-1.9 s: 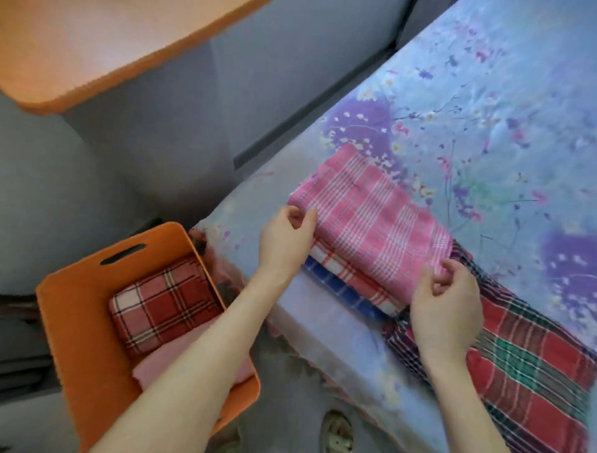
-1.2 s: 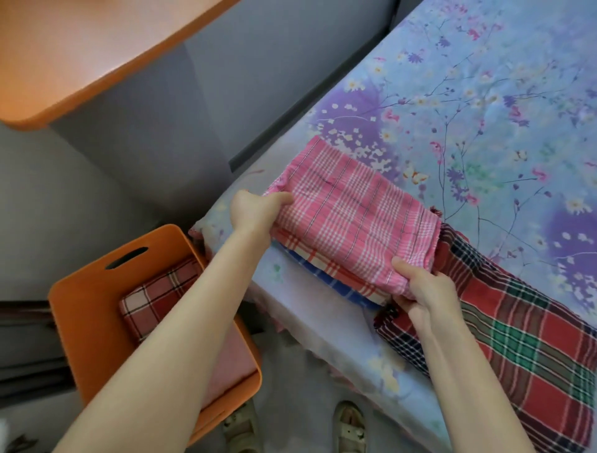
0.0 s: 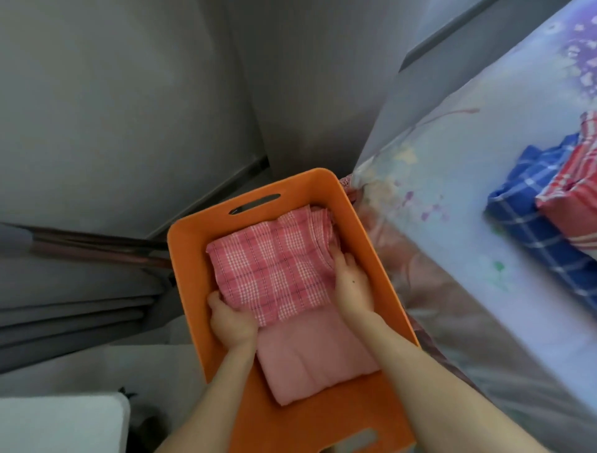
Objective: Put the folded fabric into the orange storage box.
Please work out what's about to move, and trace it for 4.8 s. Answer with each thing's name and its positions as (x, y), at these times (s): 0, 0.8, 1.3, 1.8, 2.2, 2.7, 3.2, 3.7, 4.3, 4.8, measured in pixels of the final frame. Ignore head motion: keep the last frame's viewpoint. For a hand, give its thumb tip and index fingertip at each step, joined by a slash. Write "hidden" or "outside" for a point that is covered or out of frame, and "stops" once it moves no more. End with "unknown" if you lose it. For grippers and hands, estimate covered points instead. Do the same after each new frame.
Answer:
red and white plaid folded cloth: (574, 191) (574, 191) outside (577, 241) (367, 300) (302, 353) (301, 350) (306, 300) stops
blue checked folded cloth: (541, 219) (541, 219) (541, 219) (541, 219) (541, 219) (541, 219) (541, 219) (541, 219) outside (305, 352)
left hand: (235, 301)/(225, 293) (358, 239)/(360, 240) outside/(574, 187) outside/(545, 217) (298, 372)/(286, 328) (270, 391)/(267, 393) (279, 374)/(277, 327) (472, 253)/(461, 249) (554, 213)/(512, 200) (267, 396)/(242, 380)
right hand: (340, 272)/(334, 238) (497, 278)/(487, 260) outside outside (483, 353)/(480, 320) (361, 354)/(361, 350) (347, 358)/(322, 312) (576, 329)/(558, 320) outside (341, 383)/(358, 357)

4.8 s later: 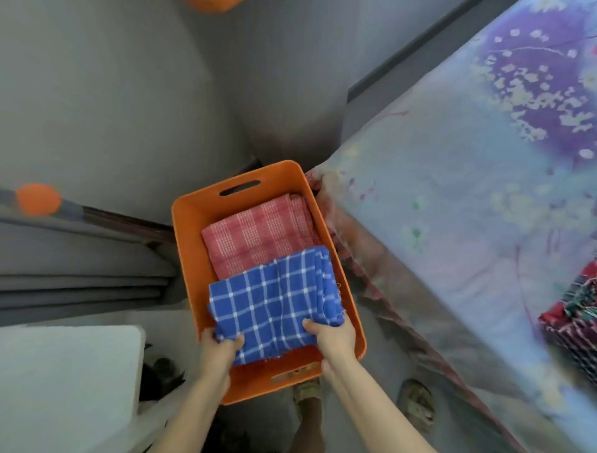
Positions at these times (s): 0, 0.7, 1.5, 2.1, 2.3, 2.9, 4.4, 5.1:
blue checked folded cloth: (275, 304) (284, 313) (321, 340) (321, 340) (321, 340) (321, 340) hidden hidden
red and green tartan cloth: (574, 322) outside outside outside (516, 281) (276, 270) (269, 287) (366, 390)
orange storage box: (268, 280) (268, 280) (268, 280) (268, 280) (268, 280) (268, 280) (271, 291) (381, 403)
left hand: (246, 336)/(228, 326) (258, 334)/(248, 299) outside outside/(536, 237) (440, 202)/(389, 180) (216, 227)/(205, 205) (197, 301)/(208, 312) (128, 386)/(158, 434)
right hand: (299, 324)/(315, 308) (315, 311)/(303, 287) outside outside (575, 380)/(573, 348) (269, 368)/(275, 369) (339, 282)/(342, 302) (585, 356)/outside

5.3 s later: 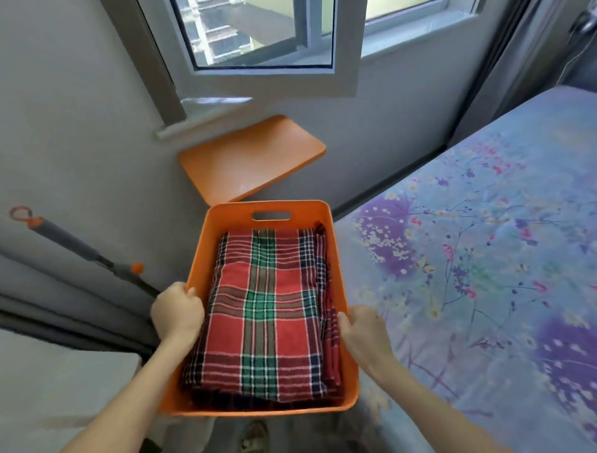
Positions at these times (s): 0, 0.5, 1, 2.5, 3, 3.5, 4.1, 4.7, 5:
red and green tartan cloth: (266, 316) (355, 248) (353, 245) hidden hidden hidden hidden hidden hidden
orange storage box: (264, 308) (358, 244) (363, 245) hidden hidden hidden hidden hidden hidden
orange box lid: (252, 159) (252, 159) (245, 172) (377, 266) (379, 272) (376, 273) (369, 279) stops
left hand: (188, 288)/(191, 301) (299, 210)/(300, 218) (244, 194)/(256, 176) (321, 235)/(309, 223) (330, 240)/(319, 230) (331, 239)/(323, 228) (360, 178)/(353, 180) (367, 171)/(372, 175) (366, 173)/(373, 176)
right hand: (341, 309)/(351, 330) (427, 278)/(426, 291) (358, 228)/(362, 237) (412, 271)/(417, 277) (424, 275)/(430, 281) (425, 278)/(432, 284) (456, 226)/(447, 240) (458, 207)/(454, 224) (458, 209)/(454, 206)

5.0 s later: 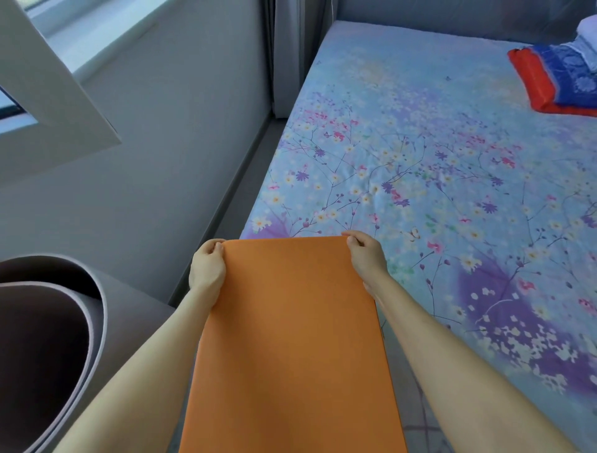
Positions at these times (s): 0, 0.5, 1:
orange box lid: (292, 347) (295, 391) (291, 387)
left hand: (216, 243)/(228, 242) (203, 380)/(209, 387) (183, 435)/outside
right hand: (352, 236)/(343, 230) (400, 405)/(402, 452) (395, 430)/outside

